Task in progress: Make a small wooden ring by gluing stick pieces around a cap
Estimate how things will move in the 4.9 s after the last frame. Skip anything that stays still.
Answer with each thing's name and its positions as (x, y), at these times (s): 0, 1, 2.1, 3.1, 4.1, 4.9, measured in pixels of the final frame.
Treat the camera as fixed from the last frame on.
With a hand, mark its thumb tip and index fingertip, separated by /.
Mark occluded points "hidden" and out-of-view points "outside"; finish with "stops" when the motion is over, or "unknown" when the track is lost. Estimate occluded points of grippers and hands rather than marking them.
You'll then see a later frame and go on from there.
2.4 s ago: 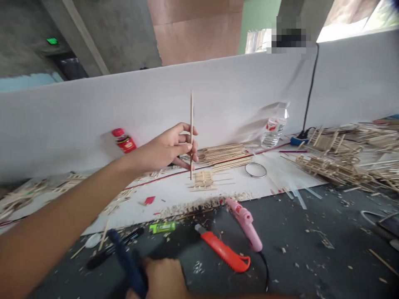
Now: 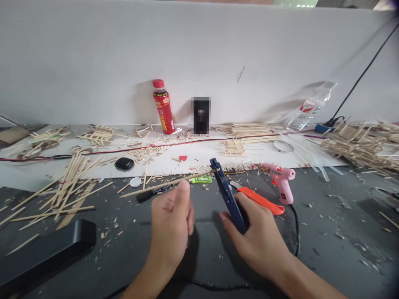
dark blue hand cutter: (228, 196) (231, 181) (226, 203) (220, 200) (220, 205) (220, 204)
long thin wooden stick: (167, 184) (165, 208) (206, 191) (202, 187) (192, 233) (186, 238)
left hand: (188, 188)/(184, 219) (195, 189)/(202, 188) (204, 194)/(212, 204) (203, 191)/(205, 201) (199, 197)/(207, 189) (194, 198)/(203, 190)
right hand: (225, 213)/(235, 221) (233, 202)/(246, 211) (224, 221)/(231, 226) (231, 220)/(237, 224) (232, 222)/(242, 225) (230, 218)/(225, 207)

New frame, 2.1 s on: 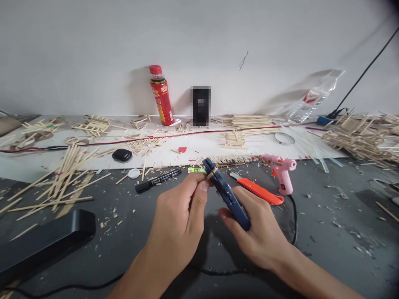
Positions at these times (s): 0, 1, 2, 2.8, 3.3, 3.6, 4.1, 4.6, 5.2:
long thin wooden stick: (206, 179) (201, 176) (191, 221) (185, 226) (180, 231) (166, 245) (198, 185) (201, 183) (199, 188)
left hand: (203, 182)/(212, 192) (203, 180)/(205, 190) (199, 187)/(207, 178) (193, 188)/(202, 179) (197, 188)/(203, 174) (198, 186)/(204, 168) (200, 183)/(206, 164) (193, 189)/(210, 176) (194, 191)/(207, 181)
right hand: (223, 210)/(230, 214) (230, 209)/(236, 213) (230, 212)/(240, 214) (229, 207)/(224, 197) (234, 206)/(232, 201) (237, 201)/(231, 188) (233, 211)/(228, 203) (235, 214)/(234, 211) (233, 212)/(234, 209)

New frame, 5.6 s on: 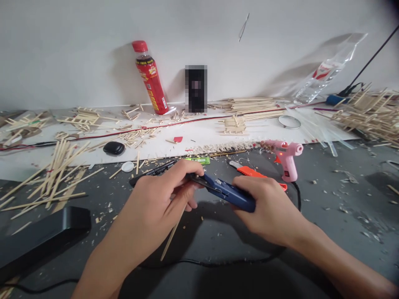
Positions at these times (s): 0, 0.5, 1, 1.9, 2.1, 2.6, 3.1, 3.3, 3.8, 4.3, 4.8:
dark blue hand cutter: (223, 191) (218, 186) (217, 187) (227, 175) (224, 180) (231, 177) (229, 180) (229, 181) (229, 180) (282, 181) (234, 183)
long thin wooden stick: (178, 218) (178, 221) (167, 230) (189, 174) (194, 174) (197, 174) (200, 170) (200, 169) (202, 168) (250, 204) (196, 196)
left hand: (190, 183)/(202, 177) (195, 179)/(198, 177) (196, 184)/(200, 181) (189, 171)/(190, 156) (189, 174)/(185, 164) (198, 176)/(194, 169) (196, 174)/(191, 199) (194, 174)/(189, 200) (195, 176)/(191, 201) (237, 220)/(260, 209) (184, 207)/(202, 210)
right hand: (239, 205)/(245, 205) (231, 203)/(240, 204) (234, 199)/(236, 199) (224, 196)/(233, 200) (222, 202)/(228, 205) (231, 198)/(237, 203) (228, 199)/(234, 204) (229, 198)/(235, 203) (234, 196)/(239, 202) (254, 190)/(289, 224) (221, 205)/(225, 208)

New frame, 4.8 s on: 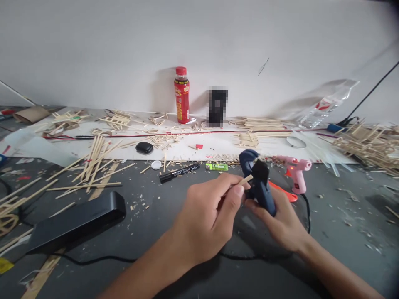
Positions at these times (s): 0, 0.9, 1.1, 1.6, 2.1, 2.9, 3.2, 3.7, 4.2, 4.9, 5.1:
dark blue hand cutter: (259, 183) (239, 192) (238, 191) (238, 190) (236, 188) (235, 193) (233, 194) (232, 193) (237, 193) (240, 195) (241, 196)
long thin wooden stick: (244, 181) (226, 175) (226, 174) (227, 173) (226, 173) (215, 217) (213, 218) (209, 213) (199, 229) (228, 180) (228, 180)
left hand: (238, 186)/(246, 193) (228, 177)/(229, 195) (227, 177)/(227, 192) (228, 176)/(227, 194) (230, 176)/(227, 191) (224, 184)/(230, 176) (223, 186)/(227, 182) (223, 186)/(223, 179) (221, 189)/(224, 180) (225, 183)/(230, 168) (224, 184)/(233, 177)
right hand: (247, 200)/(251, 203) (242, 204)/(248, 206) (242, 205)/(248, 206) (242, 205)/(249, 206) (249, 205)/(249, 203) (245, 207)/(255, 208) (243, 208)/(252, 210) (246, 204)/(252, 206) (250, 202)/(247, 192) (250, 207)/(251, 206) (251, 207)/(257, 207)

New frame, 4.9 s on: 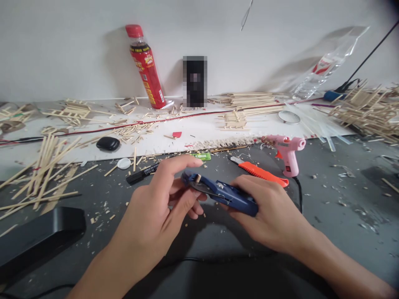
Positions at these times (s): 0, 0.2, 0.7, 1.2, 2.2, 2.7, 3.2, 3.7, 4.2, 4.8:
dark blue hand cutter: (221, 193) (222, 193) (222, 193) (220, 193) (229, 181) (222, 191) (222, 193) (223, 193) (220, 192) (223, 191)
long thin wooden stick: (196, 183) (196, 183) (195, 183) (177, 240) (193, 184) (196, 181) (195, 183) (195, 183) (185, 234) (168, 248)
left hand: (192, 187)/(198, 167) (191, 189)/(202, 179) (192, 188)/(203, 180) (196, 191)/(203, 187) (190, 185)/(196, 160) (193, 184)/(200, 166) (191, 190)/(203, 181) (195, 186)/(204, 179) (195, 186)/(203, 183) (191, 193)/(201, 189)
right hand: (231, 206)/(232, 204) (233, 205)/(239, 205) (232, 203)/(238, 203) (239, 207)/(247, 209) (228, 195)/(232, 193) (227, 203)/(234, 206) (228, 204)/(232, 202) (232, 203)/(237, 206) (239, 205)/(245, 208) (238, 199)/(235, 189)

